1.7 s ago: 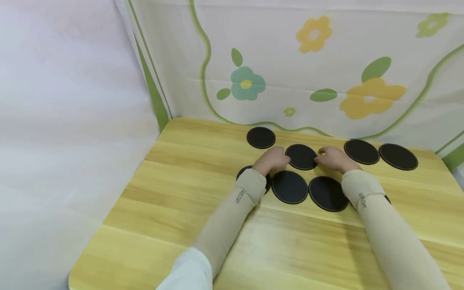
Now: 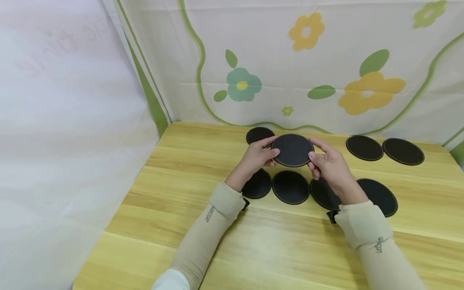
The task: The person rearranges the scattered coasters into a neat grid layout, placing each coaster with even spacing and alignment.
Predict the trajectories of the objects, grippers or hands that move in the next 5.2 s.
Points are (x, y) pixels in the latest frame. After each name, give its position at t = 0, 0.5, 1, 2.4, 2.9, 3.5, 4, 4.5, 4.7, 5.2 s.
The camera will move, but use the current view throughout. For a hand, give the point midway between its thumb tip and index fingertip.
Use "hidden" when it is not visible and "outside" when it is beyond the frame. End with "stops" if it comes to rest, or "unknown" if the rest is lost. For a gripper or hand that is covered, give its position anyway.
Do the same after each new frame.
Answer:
black round coaster: (292, 150) (282, 162) (261, 188) (249, 223) (248, 220) stops
left hand: (280, 142) (269, 155) (251, 183) (240, 214) (240, 214) (240, 212) (251, 158) (248, 137) (253, 136) (252, 135)
right hand: (310, 144) (299, 159) (275, 185) (261, 214) (260, 214) (261, 208) (271, 155) (276, 141) (270, 143) (275, 139)

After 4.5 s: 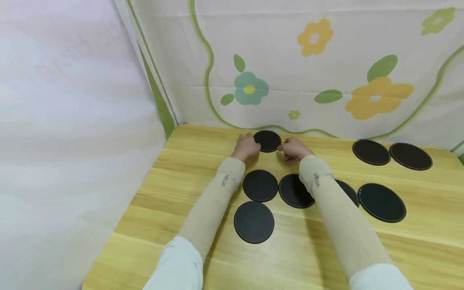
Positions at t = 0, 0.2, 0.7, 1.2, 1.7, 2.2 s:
black round coaster: (267, 141) (268, 140) (269, 142) (269, 136) (272, 130) hidden
left hand: (255, 140) (259, 139) (258, 138) (259, 135) (261, 128) unknown
right hand: (282, 144) (276, 146) (281, 142) (283, 134) (284, 127) unknown

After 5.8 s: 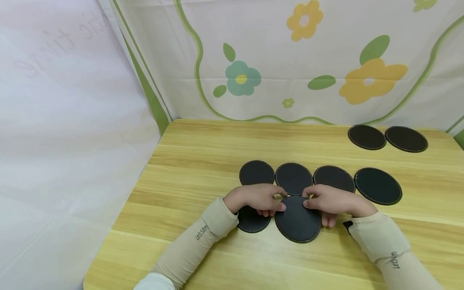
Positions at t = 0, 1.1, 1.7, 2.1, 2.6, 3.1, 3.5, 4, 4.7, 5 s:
black round coaster: (367, 137) (367, 137) (367, 137) (367, 137) (353, 139) (341, 140) (314, 143) (308, 144) (303, 143) (301, 142)
left hand: (288, 204) (288, 212) (288, 208) (288, 208) (287, 209) (288, 209) (293, 189) (292, 146) (294, 135) (292, 135)
right hand: (305, 207) (307, 197) (311, 189) (347, 152) unknown

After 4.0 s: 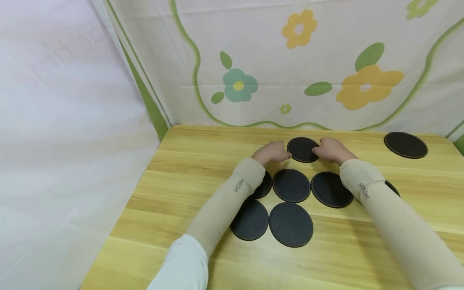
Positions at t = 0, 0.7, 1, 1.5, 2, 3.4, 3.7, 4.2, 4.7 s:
black round coaster: (304, 150) (299, 149) (297, 148) (297, 140) (297, 136) (302, 139) (302, 141) (304, 146) (305, 152)
left hand: (289, 151) (291, 140) (289, 141) (285, 137) (283, 135) (292, 135) (293, 137) (294, 140) (295, 146)
right hand: (318, 144) (310, 146) (310, 144) (309, 138) (310, 131) (316, 133) (316, 136) (317, 141) (319, 147)

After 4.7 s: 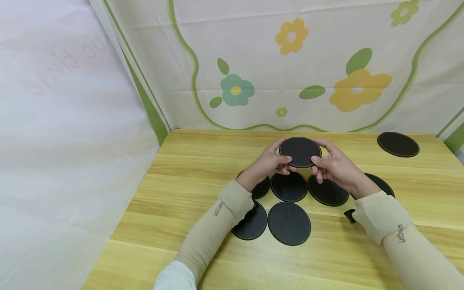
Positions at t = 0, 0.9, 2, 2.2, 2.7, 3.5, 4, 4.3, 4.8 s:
black round coaster: (300, 152) (309, 165) (321, 192) (325, 197) (330, 214) (337, 231) stops
left hand: (290, 147) (298, 159) (312, 180) (315, 187) (319, 200) (319, 208) (334, 233) stops
right hand: (313, 148) (325, 160) (330, 180) (332, 187) (336, 200) (345, 208) (343, 204) (341, 204) (337, 206)

